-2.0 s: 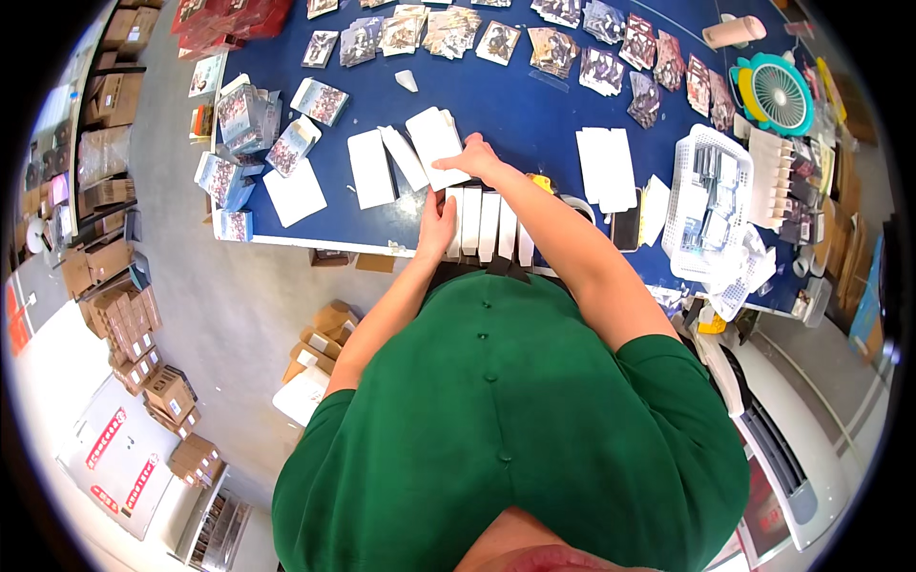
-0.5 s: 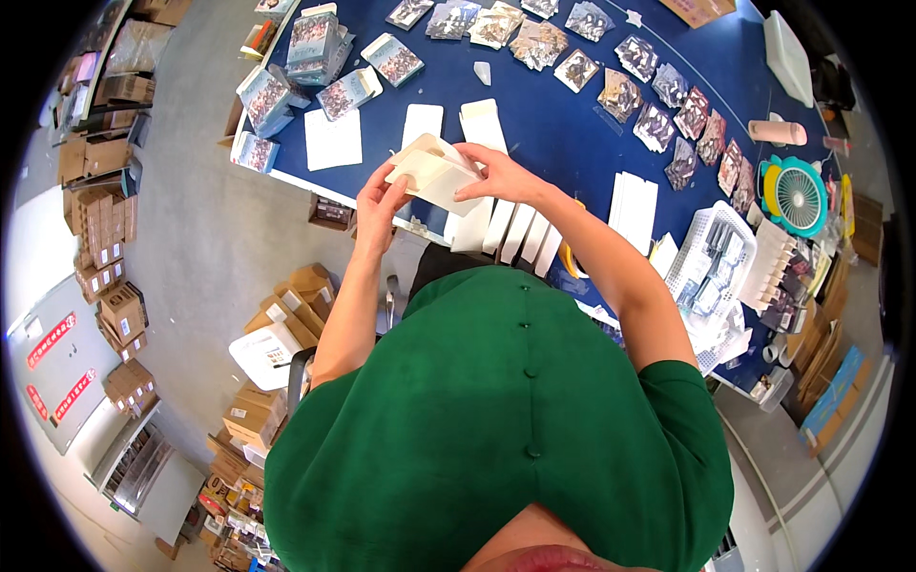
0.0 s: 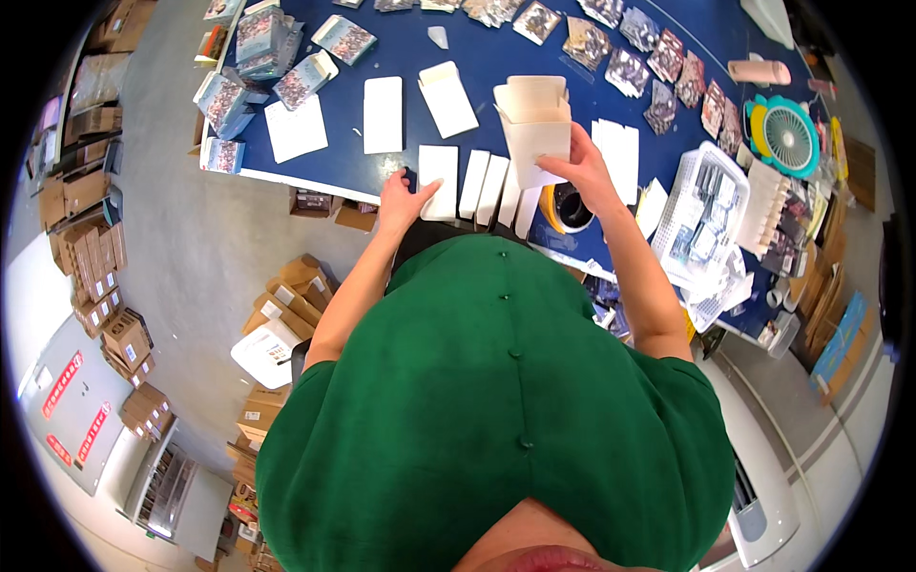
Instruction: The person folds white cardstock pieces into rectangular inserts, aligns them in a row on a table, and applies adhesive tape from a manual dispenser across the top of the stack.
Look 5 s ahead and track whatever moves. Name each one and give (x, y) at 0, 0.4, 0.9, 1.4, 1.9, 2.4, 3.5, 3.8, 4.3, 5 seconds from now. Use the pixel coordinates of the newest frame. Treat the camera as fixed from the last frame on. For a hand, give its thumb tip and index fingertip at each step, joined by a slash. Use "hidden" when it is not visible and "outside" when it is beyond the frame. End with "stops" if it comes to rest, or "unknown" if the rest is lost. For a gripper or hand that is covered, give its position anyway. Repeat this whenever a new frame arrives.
pair of white cardstock boxes: (535, 132) (577, 220) (618, 213) (642, 222) (598, 237) (616, 204) (568, 217) (575, 211) stops
white cardstock box: (438, 182) (434, 162) (441, 161) (442, 159) (438, 162) (433, 159) (448, 163) (450, 167) (455, 178) (449, 193)
white cardstock box: (511, 197) (511, 197) (511, 197) (511, 197) (511, 197) (511, 197) (511, 197) (514, 191) (519, 190) (532, 181)
left hand: (438, 186)/(401, 172) (452, 180)/(418, 167) (457, 168)/(436, 157) (459, 170)/(436, 155) (455, 173)/(436, 162) (446, 168)/(429, 160) (470, 174)/(445, 144) (472, 178)/(445, 146) (487, 177)/(491, 141) (493, 185)/(510, 150)
right hand: (541, 162)/(546, 123) (562, 235)/(560, 212) (592, 211)/(597, 192) (601, 226)/(622, 195) (548, 221)/(574, 214) (556, 181)/(593, 178) (541, 196)/(574, 182) (546, 204)/(588, 192) (535, 205)/(562, 177) (541, 196)/(553, 157)

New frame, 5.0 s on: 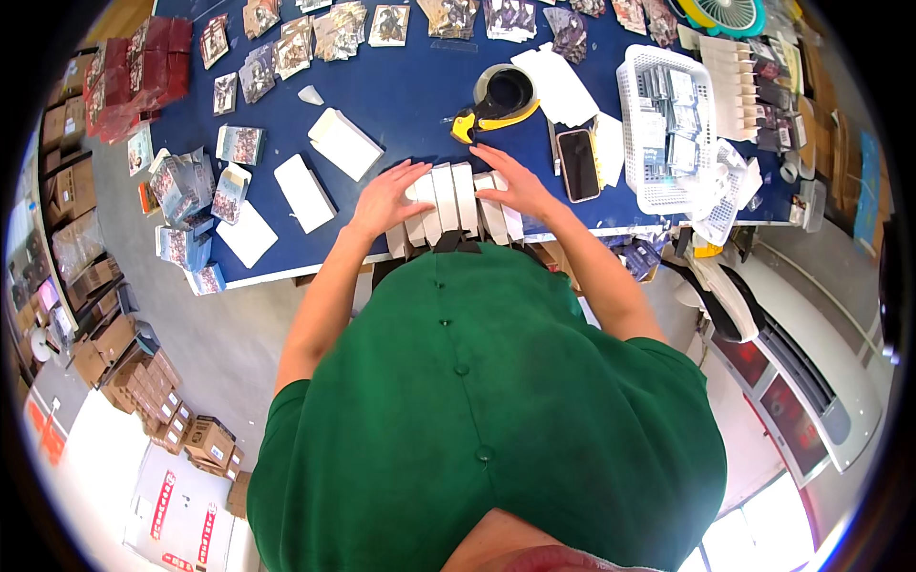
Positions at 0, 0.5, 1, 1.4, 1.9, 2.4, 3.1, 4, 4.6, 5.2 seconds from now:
white cardstock box: (305, 193) (305, 193) (305, 193) (305, 193) (305, 193) (311, 178) (348, 154) (446, 184) (465, 181) (521, 164)
white cardstock box: (345, 143) (345, 143) (345, 143) (345, 143) (345, 143) (341, 144) (403, 147) (499, 197) (504, 205) (534, 194)
white cardstock box: (445, 199) (448, 195) (450, 193) (450, 202) (421, 211) stops
left hand: (429, 206)/(429, 165) (439, 194)/(442, 168) (437, 194)/(439, 162) (437, 193)/(439, 161) (382, 173)/(373, 158) (337, 195)/(293, 188) (353, 194)/(381, 140) (420, 155)/(446, 135) (461, 177)/(464, 158) (500, 225)/(477, 150)
right hand: (480, 194)/(474, 150) (477, 196)/(465, 171) (489, 197)/(519, 152) (482, 195)/(520, 157) (491, 160)/(504, 131) (359, 176)/(376, 139) (440, 157)/(423, 148) (517, 218)/(507, 160) (519, 233)/(513, 176) (543, 221)/(551, 161)

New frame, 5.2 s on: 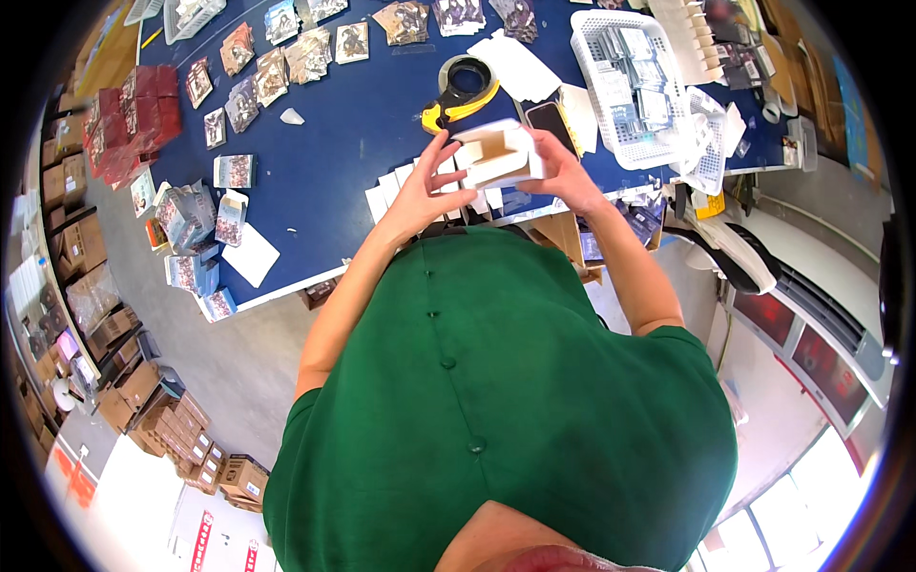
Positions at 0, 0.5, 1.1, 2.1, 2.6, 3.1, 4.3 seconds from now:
pair of white cardstock boxes: (485, 200) (485, 200) (485, 200) (465, 180) stops
white cardstock box: (487, 137) (493, 203) (501, 153) (488, 177) (492, 188) (487, 190) (494, 186)
white cardstock box: (504, 162) (506, 162) (523, 156) (503, 167) (508, 180) (501, 186) (512, 183)
white cardstock box: (384, 179) (384, 179) (384, 179) (423, 190) stops
left hand: (474, 194)/(443, 133) (466, 202)/(508, 167) (494, 213)/(547, 192) (393, 198)/(362, 186) (391, 195)/(363, 179) (388, 176)/(343, 191) (390, 169)/(344, 191)
right hand: (520, 189)/(517, 131) (529, 163)/(509, 133) (510, 145)/(523, 134) (485, 165)/(510, 135) (490, 173)/(509, 148) (487, 177)/(490, 152) (539, 159)/(560, 121)

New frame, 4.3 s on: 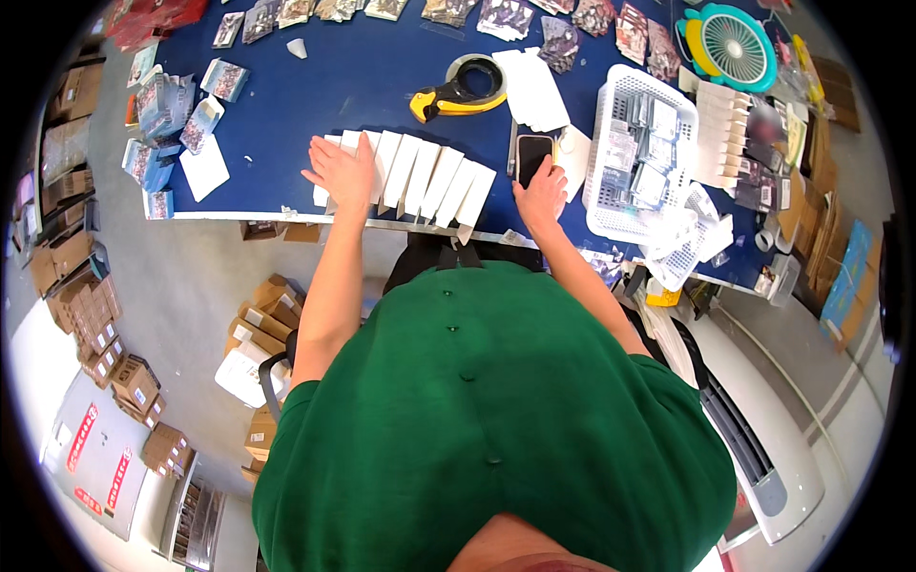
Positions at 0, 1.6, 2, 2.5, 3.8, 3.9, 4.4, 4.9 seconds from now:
yellow tape dispenser: (462, 89) (462, 89) (462, 89) (462, 89) (461, 93) (461, 91) (425, 97) (387, 99)
black smartphone: (534, 163) (436, 190) (441, 189) stops
pair of white cardstock boxes: (431, 180) (433, 157) (434, 162) hidden (440, 173) stops
white cardstock box: (458, 193) (460, 168) (461, 171) hidden (470, 176) stops
white cardstock box: (477, 197) (475, 174) (476, 175) (485, 177) stops
white cardstock box: (326, 169) (340, 161) (342, 157) (338, 163) (341, 158) stops
white cardstock box: (401, 172) (407, 154) (409, 156) (391, 180) (405, 175) stops
left hand: (364, 136)/(312, 140) (376, 145)/(333, 132) (373, 150)/(330, 136) (343, 156)/(334, 141) (360, 154)/(334, 146) (361, 153)/(334, 144) (339, 147)/(332, 136) (337, 138)/(324, 121)
right hand: (514, 186)/(551, 159) (462, 175)/(469, 154) (455, 183)/(455, 147) (403, 160)/(389, 133) (463, 120)/(464, 83) (462, 121)/(463, 82) (420, 83)/(432, 94) (361, 88)/(385, 97)

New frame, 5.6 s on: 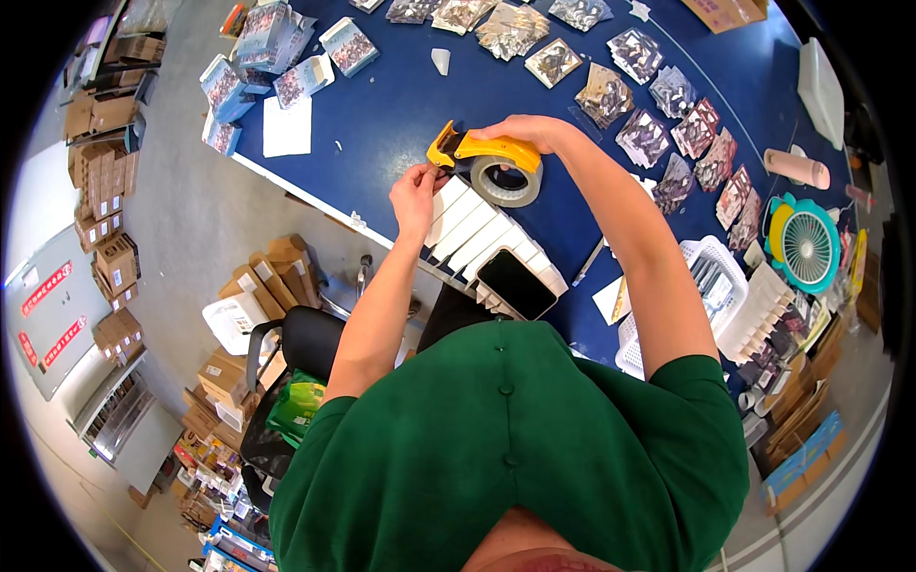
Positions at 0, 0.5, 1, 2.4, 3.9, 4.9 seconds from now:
yellow tape dispenser: (491, 162) (508, 157) (568, 169) (547, 214) stops
white cardstock box: (437, 196) (437, 196) (437, 196) (441, 208) (459, 206) (468, 209)
left hand: (433, 169)/(437, 165) (432, 164)/(435, 161) (437, 164)/(438, 163) (434, 184)/(449, 179) (463, 204)/(449, 174) (504, 249)/(456, 200)
right hand: (471, 137)/(475, 148) (494, 125)/(492, 141) (559, 135)/(550, 149) (535, 186)/(526, 193) (534, 190)/(524, 197) (533, 185)/(520, 190)

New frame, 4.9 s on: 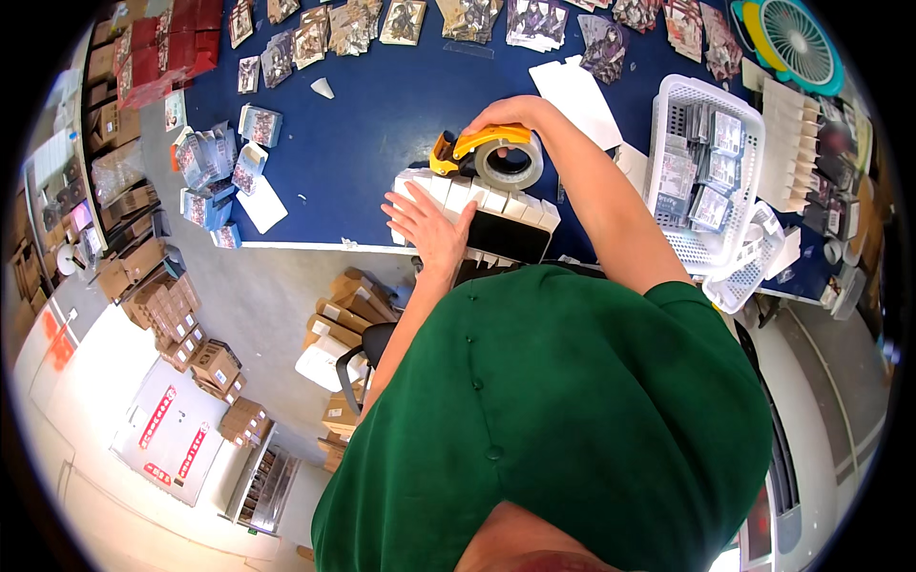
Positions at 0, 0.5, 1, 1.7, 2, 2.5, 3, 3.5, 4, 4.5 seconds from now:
yellow tape dispenser: (492, 154) (502, 159) (532, 153) (537, 171) (537, 171) (544, 173) stops
right hand: (463, 134)/(462, 143) (476, 138)/(477, 149) (501, 126)/(509, 143) (501, 163)/(512, 171) (502, 160)/(510, 170) (514, 154)/(518, 162) stops

